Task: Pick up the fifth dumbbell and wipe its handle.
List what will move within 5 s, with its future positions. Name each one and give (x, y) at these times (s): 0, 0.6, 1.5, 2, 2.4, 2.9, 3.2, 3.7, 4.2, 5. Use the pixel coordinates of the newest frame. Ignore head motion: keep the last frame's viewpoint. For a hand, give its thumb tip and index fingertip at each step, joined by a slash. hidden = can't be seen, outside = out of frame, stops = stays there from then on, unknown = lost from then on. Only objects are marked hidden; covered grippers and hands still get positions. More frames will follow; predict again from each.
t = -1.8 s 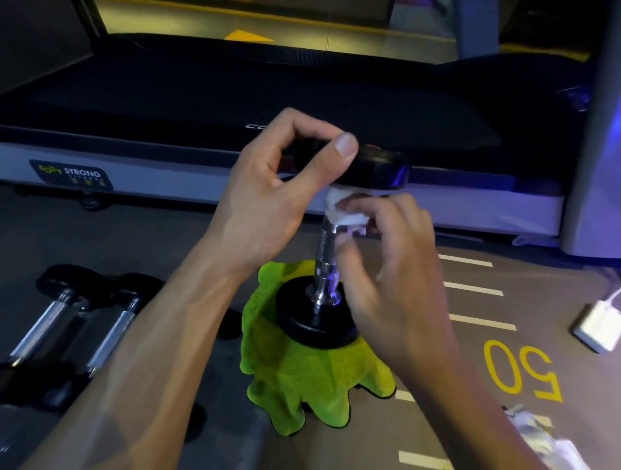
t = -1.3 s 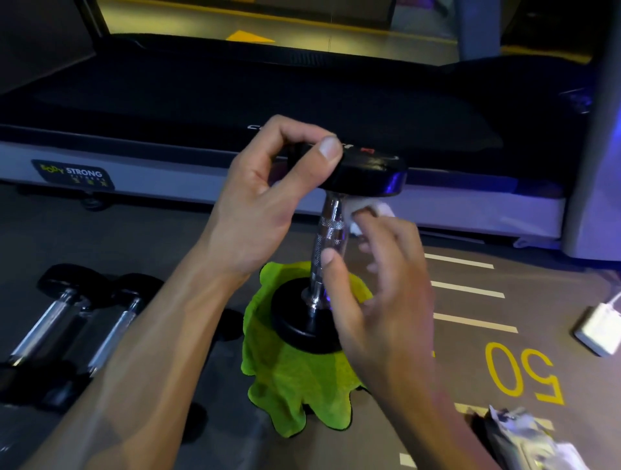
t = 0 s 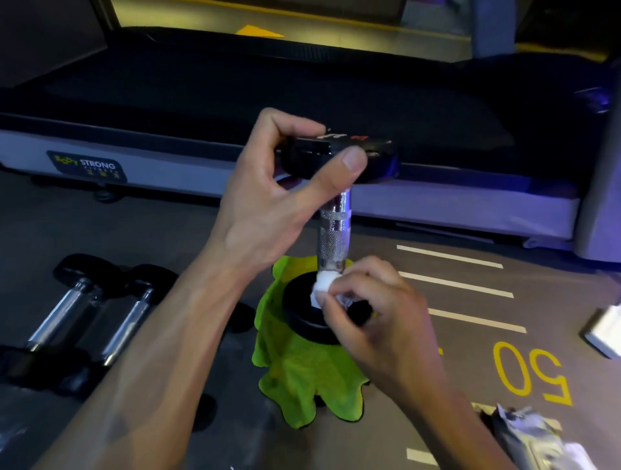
black dumbbell with chrome handle: (335, 233) (315, 232) (321, 239) (322, 240) (323, 242) (323, 246) (324, 245) (324, 243) (322, 249) (333, 251)
white wet wipe: (326, 287) (337, 283) (378, 261) (390, 264) (357, 255) (360, 263) (365, 241) (352, 264) (298, 283) (353, 300)
left hand: (355, 152)/(324, 136) (309, 135)/(291, 138) (314, 151)/(298, 137) (320, 151)/(303, 136) (322, 154)/(305, 137) (326, 156)/(309, 139) (324, 155)/(307, 136) (328, 154)/(308, 138) (326, 164)/(306, 141) (355, 164)/(319, 143)
right hand: (321, 293)/(326, 298) (334, 288)/(334, 297) (382, 220)/(392, 270) (345, 216)/(362, 228) (328, 216)/(342, 212) (352, 216)/(375, 238) (349, 206)/(379, 233) (358, 260)/(338, 246) (334, 190)/(286, 246) (295, 356)/(319, 309)

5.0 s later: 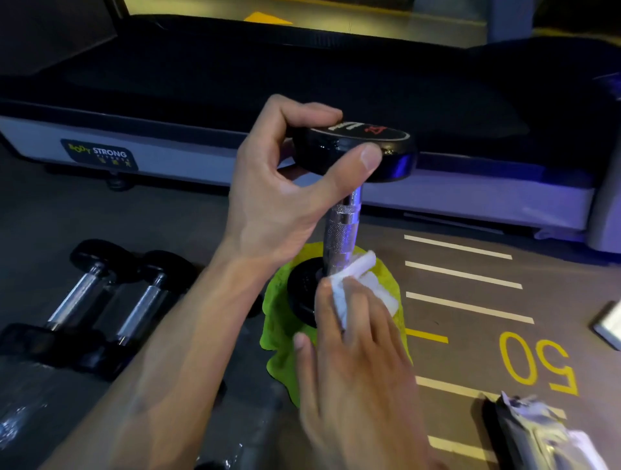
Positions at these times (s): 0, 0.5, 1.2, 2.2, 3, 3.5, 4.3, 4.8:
black dumbbell with chrome handle: (342, 231) (334, 233) (337, 233) (340, 231) (331, 221) (332, 216) (338, 221) (328, 218)
white wet wipe: (360, 282) (293, 275) (369, 263) (338, 251) (327, 213) (326, 210) (332, 214) (335, 207)
left hand: (364, 143)/(329, 123) (347, 152)/(313, 129) (353, 149)/(322, 124) (371, 149)/(336, 123) (334, 130)/(316, 116) (340, 123)/(319, 113) (350, 127)/(327, 114) (330, 126)/(311, 117)
right hand: (303, 334)/(326, 291) (267, 314)/(265, 306) (386, 237)/(373, 229) (364, 214)/(323, 211) (333, 171)/(319, 205) (336, 165)/(313, 189) (314, 179)/(313, 187) (346, 163)/(308, 197)

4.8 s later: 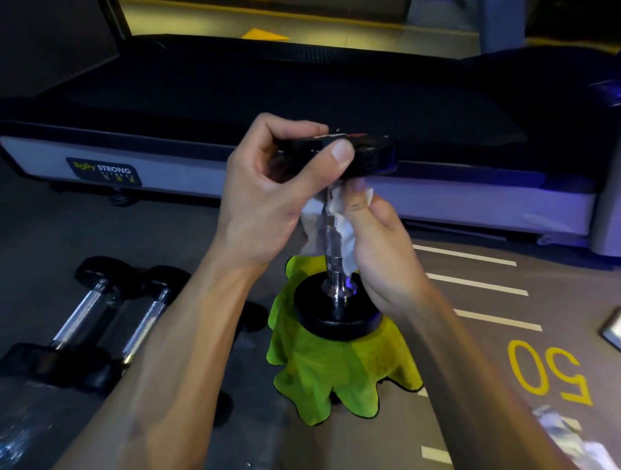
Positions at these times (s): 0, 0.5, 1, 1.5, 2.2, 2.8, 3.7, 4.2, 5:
black dumbbell with chrome handle: (336, 235) (340, 236) (345, 235) (352, 239) (342, 240) (343, 232) (346, 237) (347, 237) (363, 231)
white wet wipe: (342, 223) (334, 214) (342, 223) (372, 208) (364, 200) (350, 214) (354, 195) (357, 224) (401, 206)
left hand: (336, 146)/(317, 137) (353, 141)/(329, 132) (350, 148)/(330, 134) (373, 152)/(345, 135) (356, 147)/(329, 137) (345, 137)/(327, 133) (361, 145)/(335, 136) (371, 154)/(338, 141) (403, 142)/(357, 136)
right hand: (352, 180)/(315, 214) (342, 198)/(330, 189) (340, 194)/(316, 178) (361, 194)/(335, 198) (354, 198)/(337, 206) (347, 197)/(310, 217) (352, 204)/(339, 199) (367, 187)/(328, 200) (396, 184)/(412, 175)

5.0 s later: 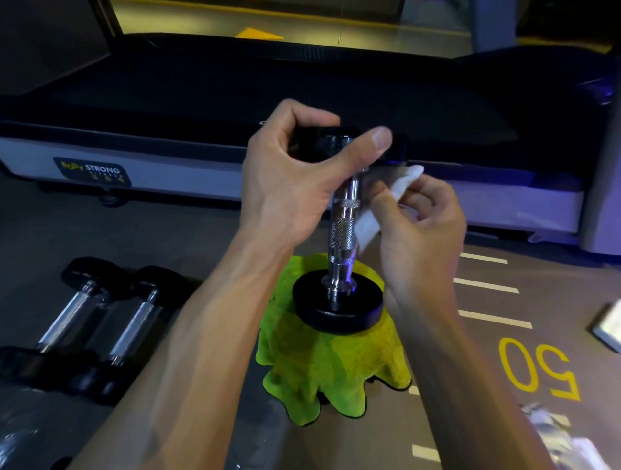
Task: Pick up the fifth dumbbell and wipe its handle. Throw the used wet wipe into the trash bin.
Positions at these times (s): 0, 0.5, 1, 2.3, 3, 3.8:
black dumbbell with chrome handle: (343, 229) (336, 232) (323, 238) outside outside outside
white wet wipe: (384, 204) (355, 211) (337, 264) (95, 433) (79, 446) outside
left hand: (382, 138)/(338, 133) (373, 136)/(332, 133) (319, 155)/(299, 137) outside outside outside
right hand: (378, 182)/(396, 172) (352, 211)/(332, 202) (342, 267)/(332, 270) (109, 425)/(103, 427) (95, 431)/(84, 431) outside

